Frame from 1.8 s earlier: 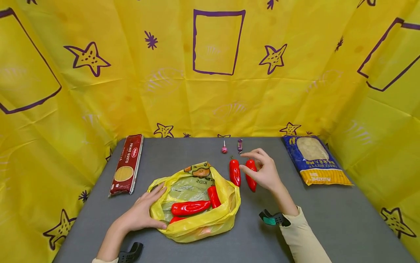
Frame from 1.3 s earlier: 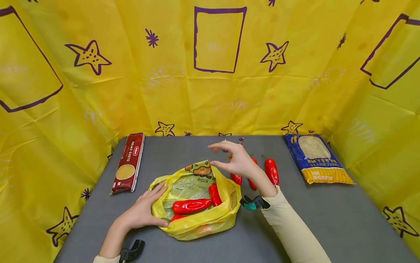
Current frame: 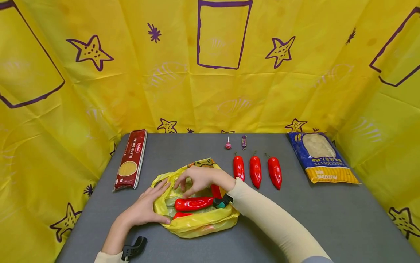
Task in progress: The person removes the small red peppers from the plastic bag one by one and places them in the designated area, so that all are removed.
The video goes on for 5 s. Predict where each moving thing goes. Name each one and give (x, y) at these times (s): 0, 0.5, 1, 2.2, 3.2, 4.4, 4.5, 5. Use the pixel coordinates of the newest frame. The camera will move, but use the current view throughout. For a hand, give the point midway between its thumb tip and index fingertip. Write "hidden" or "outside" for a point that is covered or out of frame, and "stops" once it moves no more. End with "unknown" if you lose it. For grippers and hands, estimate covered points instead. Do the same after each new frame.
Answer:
small red pepper: (193, 204) (194, 206) (194, 205) (198, 194) (203, 177) (249, 163) (252, 162) (272, 158)
right hand: (176, 195) (179, 205) (179, 206) (184, 195) (193, 171) (245, 154) (249, 153) (271, 148)

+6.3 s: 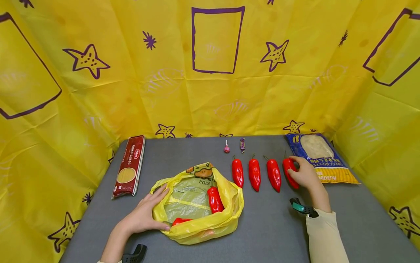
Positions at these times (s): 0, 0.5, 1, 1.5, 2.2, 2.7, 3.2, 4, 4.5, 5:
right hand: (288, 164) (287, 164) (289, 163) (290, 163) (280, 153) (254, 150) (223, 149) (176, 178) (172, 209) (172, 225)

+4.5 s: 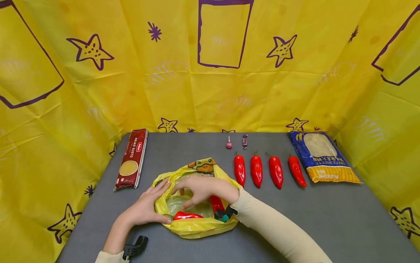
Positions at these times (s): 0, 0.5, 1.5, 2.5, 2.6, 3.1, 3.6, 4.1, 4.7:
small red pepper: (187, 216) (187, 218) (189, 215) (196, 195) (196, 191) (212, 174) (238, 177) (252, 189) (256, 200)
right hand: (174, 204) (174, 219) (175, 217) (180, 188) (182, 183) (204, 161) (232, 164) (248, 176) (251, 188)

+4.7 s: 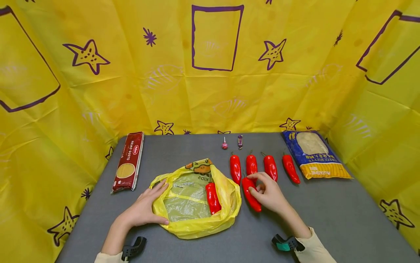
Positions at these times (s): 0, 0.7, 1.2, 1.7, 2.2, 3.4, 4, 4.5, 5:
small red pepper: (213, 198) (213, 198) (213, 198) (213, 198) (213, 198) (213, 198) (213, 198) (208, 196) (204, 197)
right hand: (246, 186) (245, 185) (246, 185) (249, 181) (249, 177) (181, 175) (199, 177) (198, 190) (194, 193)

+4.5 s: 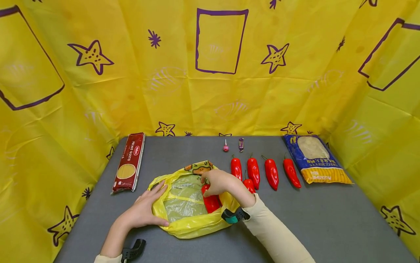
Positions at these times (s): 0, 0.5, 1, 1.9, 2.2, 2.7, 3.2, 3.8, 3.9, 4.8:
small red pepper: (211, 199) (206, 200) (205, 197) (210, 179) (220, 178) (242, 181) (264, 191) (270, 204) stops
right hand: (199, 192) (195, 195) (193, 188) (199, 167) (211, 167) (236, 169) (260, 177) (265, 189) stops

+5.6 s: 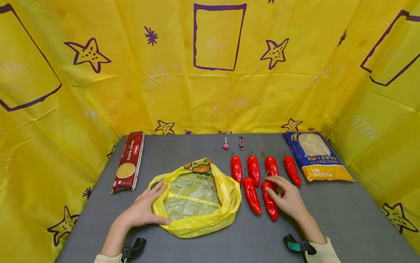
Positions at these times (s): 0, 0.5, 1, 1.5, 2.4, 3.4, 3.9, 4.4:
right hand: (265, 186) (269, 183) (259, 175) (217, 163) (188, 176) (206, 183) (195, 184) (198, 190)

